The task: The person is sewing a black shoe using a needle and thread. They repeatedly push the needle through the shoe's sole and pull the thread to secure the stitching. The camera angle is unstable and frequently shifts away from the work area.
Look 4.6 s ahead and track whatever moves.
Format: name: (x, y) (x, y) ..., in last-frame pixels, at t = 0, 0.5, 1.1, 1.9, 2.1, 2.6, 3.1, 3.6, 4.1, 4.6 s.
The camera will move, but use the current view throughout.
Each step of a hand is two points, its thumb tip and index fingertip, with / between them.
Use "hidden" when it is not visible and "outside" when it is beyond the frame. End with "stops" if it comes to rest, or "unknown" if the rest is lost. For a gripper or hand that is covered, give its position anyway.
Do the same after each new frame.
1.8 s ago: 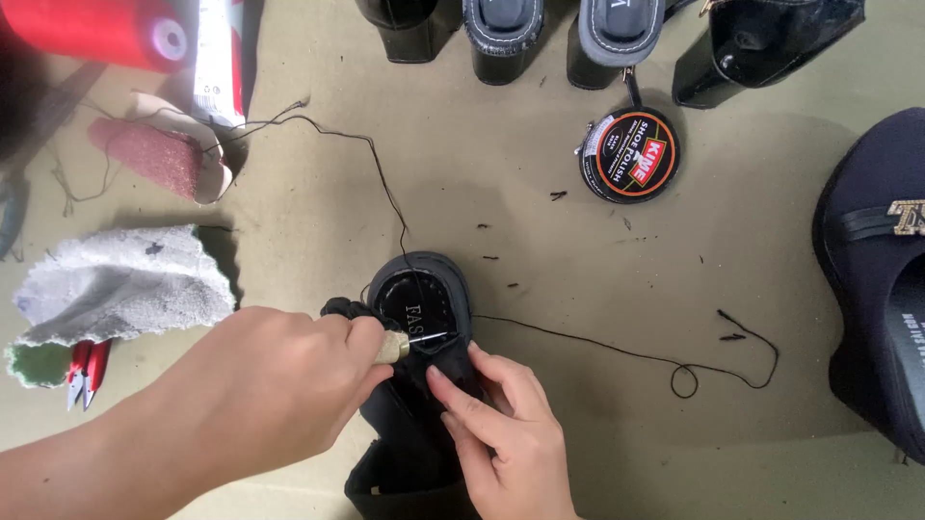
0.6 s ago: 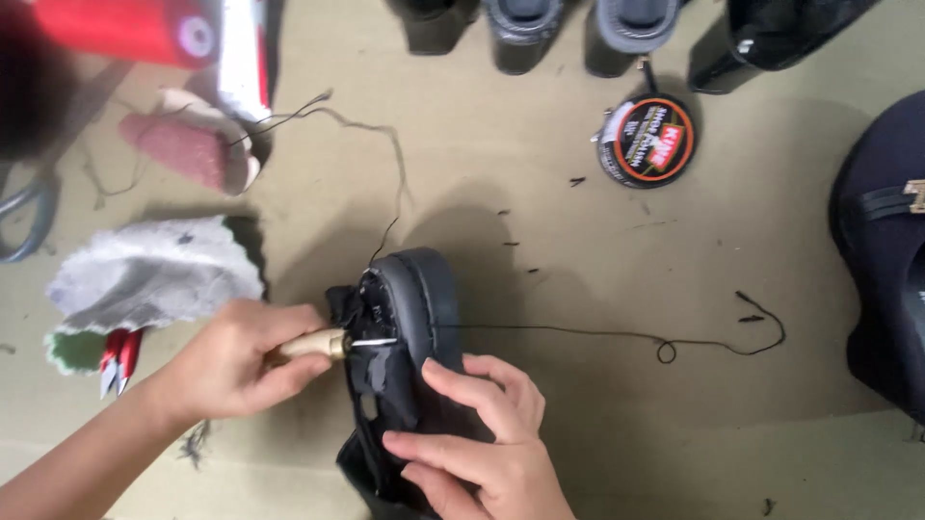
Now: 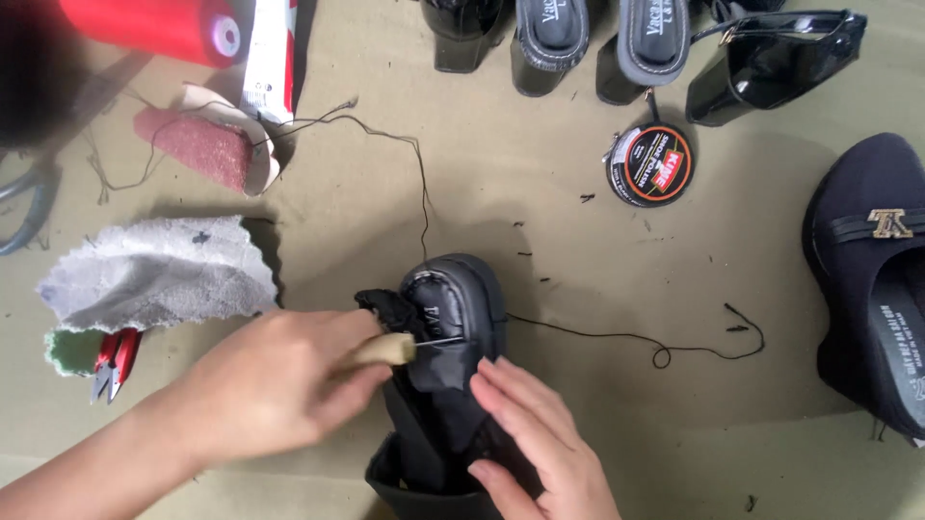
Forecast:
black sandal: (448, 393) (474, 377) (474, 367) (479, 375) (470, 391) (419, 420) (465, 398) (501, 384) (488, 384) (492, 386)
wooden-handled sewing awl: (396, 348) (447, 331) (454, 329) (450, 329) (427, 375) (363, 385) (392, 325) (412, 310) stops
black sewing thread: (535, 326) (535, 326) (535, 326) (535, 326) (533, 333) (476, 350) (537, 336) (554, 335) (541, 332) (494, 369)
left hand: (380, 377)/(357, 374) (435, 352)/(399, 358) (446, 354)/(411, 355) (440, 359)/(389, 359) (414, 408)/(371, 406) (352, 419)/(350, 383) (386, 347)/(383, 341) (411, 331)/(403, 333) stops
right hand: (473, 457)/(475, 380) (517, 421)/(505, 362) (515, 417)/(506, 363) (582, 377)/(559, 361) (566, 333)/(540, 327) (472, 370)/(465, 355) (679, 210)/(677, 219) (662, 201)/(667, 179) (592, 227)/(595, 176) (361, 178)/(320, 129)

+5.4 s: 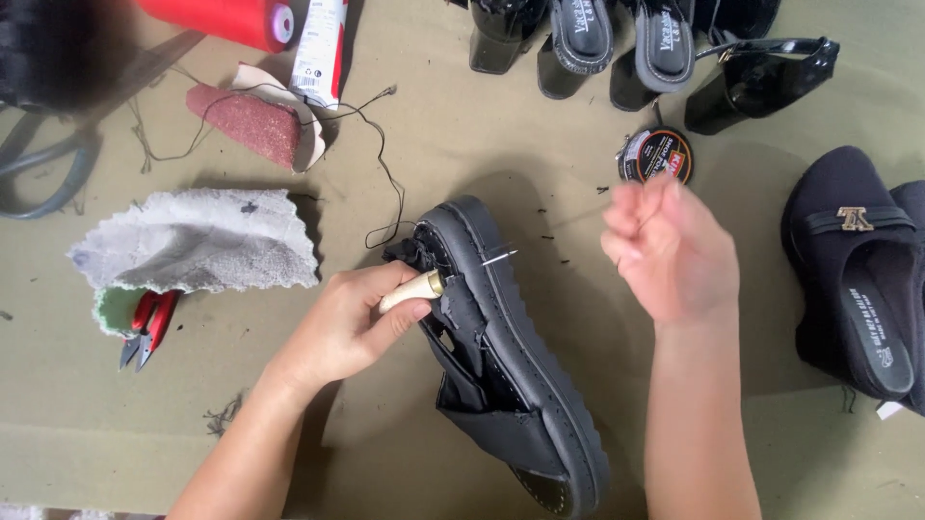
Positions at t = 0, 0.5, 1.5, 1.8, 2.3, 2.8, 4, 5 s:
black sandal: (500, 358) (502, 361) (502, 355) (520, 337) (522, 286) (515, 294) (509, 287) (521, 291)
wooden-handled sewing awl: (425, 286) (424, 292) (428, 288) (439, 280) (453, 271) (453, 273) (439, 295) (415, 326)
black sewing thread: (556, 231) (524, 246) (514, 257) (525, 232) (510, 210) (382, 228) (385, 235) (399, 233)
left hand: (424, 300)/(419, 310) (423, 304)/(417, 318) (424, 298)/(418, 312) (436, 290)/(433, 301) (454, 291)/(450, 296) (450, 293)/(448, 301) (424, 313)/(439, 334) (400, 344)/(416, 367)
right hand: (676, 192)/(651, 207) (543, 232)/(529, 222) (541, 306)/(515, 269) (563, 263)/(536, 250) (493, 293)/(514, 221) (496, 287)/(524, 211) (499, 272)/(509, 223) (521, 256)/(519, 203)

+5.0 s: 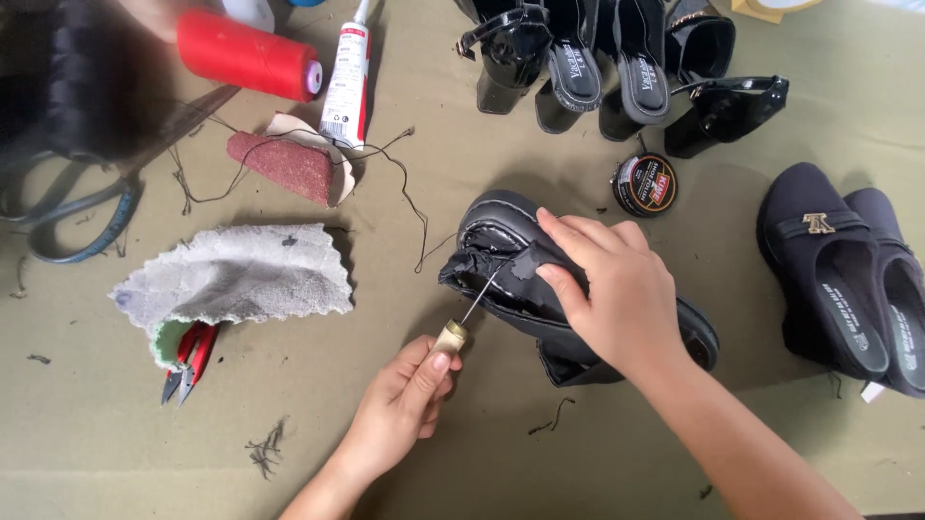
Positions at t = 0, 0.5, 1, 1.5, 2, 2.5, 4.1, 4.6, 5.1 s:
black sandal: (552, 296) (544, 321) (546, 319) (544, 317) (541, 318) (540, 320) (542, 324) (543, 348) (558, 371)
wooden-handled sewing awl: (452, 337) (463, 308) (468, 310) (468, 313) (464, 314) (471, 322) hidden hidden outside
black sewing thread: (431, 253) (429, 260) (428, 262) (424, 263) (424, 262) (424, 260) (434, 254) (418, 293) (408, 317)
left hand: (441, 354)/(455, 376) (455, 316)/(468, 348) (466, 323)/(455, 362) (469, 326)/(466, 345) (463, 328)/(451, 368) (467, 334)/(489, 355) (87, 404)/(115, 352) unknown
right hand: (550, 264)/(544, 218) (552, 280)/(534, 260) (556, 279)/(534, 266) (556, 277)/(531, 259) (555, 277)/(526, 249) (553, 279)/(525, 248) (557, 283)/(525, 255) (564, 312)/(544, 268) (648, 356)/(623, 316)

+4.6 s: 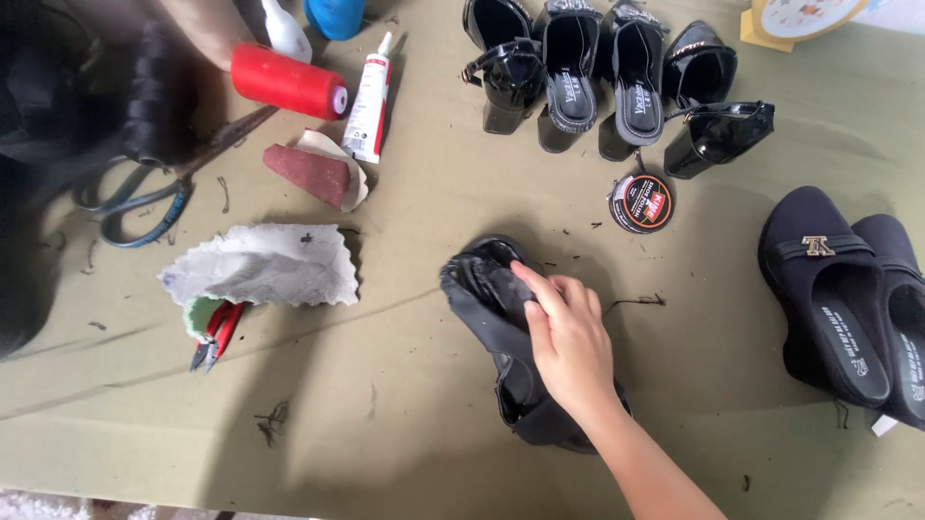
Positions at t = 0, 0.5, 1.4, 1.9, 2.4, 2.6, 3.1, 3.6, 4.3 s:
black sandal: (517, 344) (531, 367) (515, 368) (513, 368) (513, 368) (530, 335) (509, 335) (511, 341) (514, 356)
wooden-handled sewing awl: hidden (56, 329) (288, 322) (422, 317) (493, 308) (570, 366) (570, 393) (535, 375) (540, 377)
black sewing thread: (404, 285) (402, 311) (415, 311) (577, 303) (575, 300) (571, 300) (578, 282) (569, 294) (554, 323)
right hand: (534, 309)/(518, 268) (615, 356)/(598, 319) (540, 388)/(537, 341) (587, 311)/(588, 279) (579, 315)/(573, 292) (574, 307)/(592, 330) (629, 276)/(627, 301) (653, 294)/(664, 313) (561, 329)/(560, 335)

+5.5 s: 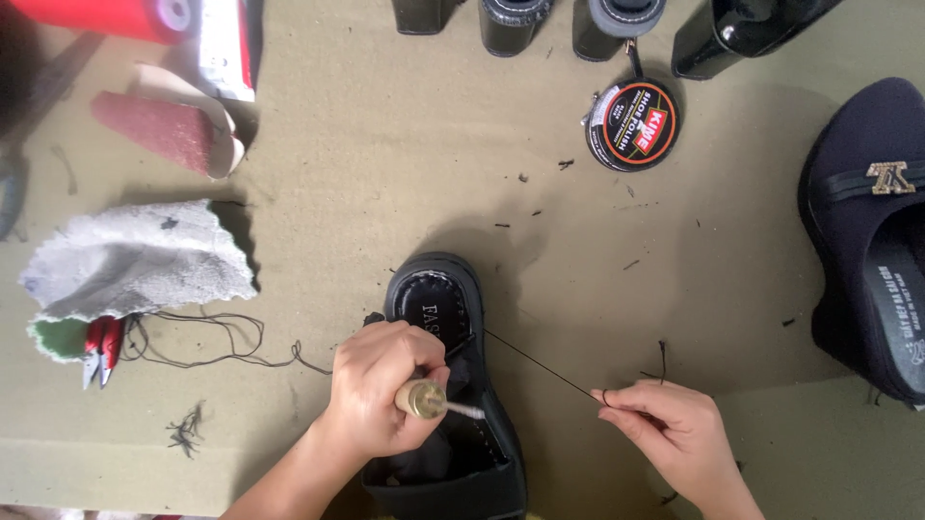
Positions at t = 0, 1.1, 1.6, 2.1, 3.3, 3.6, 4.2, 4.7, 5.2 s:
black sandal: (448, 383) (446, 400) (446, 400) (446, 400) (447, 437) (451, 432) (443, 434) (446, 447) (448, 449)
wooden-handled sewing awl: (425, 399) (256, 304) (129, 293) outside outside outside outside outside outside
black sewing thread: (523, 354) (534, 350) (548, 325) (521, 357) stops
left hand: (434, 369)/(430, 375) (308, 330)/(312, 331) unknown
right hand: (605, 414)/(603, 410) (812, 440)/(805, 441) outside unknown

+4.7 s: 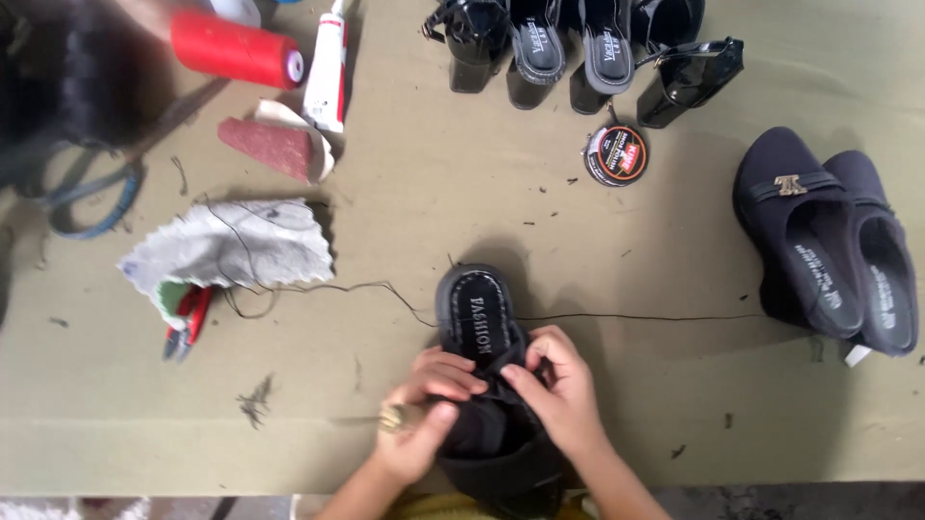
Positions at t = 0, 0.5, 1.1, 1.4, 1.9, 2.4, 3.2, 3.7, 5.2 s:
black sandal: (494, 390) (495, 394) (489, 388) (481, 382) (477, 382) (473, 383) stops
wooden-handled sewing awl: (395, 417) (401, 411) (469, 322) (462, 331) (456, 332) (456, 338) (468, 337) (470, 336) (478, 337)
left hand: (451, 408)/(463, 403) (454, 401)/(465, 399) (466, 345)/(461, 307) (449, 350)/(454, 315) (445, 349)/(439, 314) (445, 354)/(441, 315) (464, 350)/(451, 317) (466, 349)/(454, 314) (464, 350)/(465, 313)
right hand: (508, 367)/(535, 377) (513, 372)/(536, 379) (517, 369)/(533, 334) (513, 372)/(524, 338) (508, 373)/(518, 341) (506, 372)/(516, 342) stops

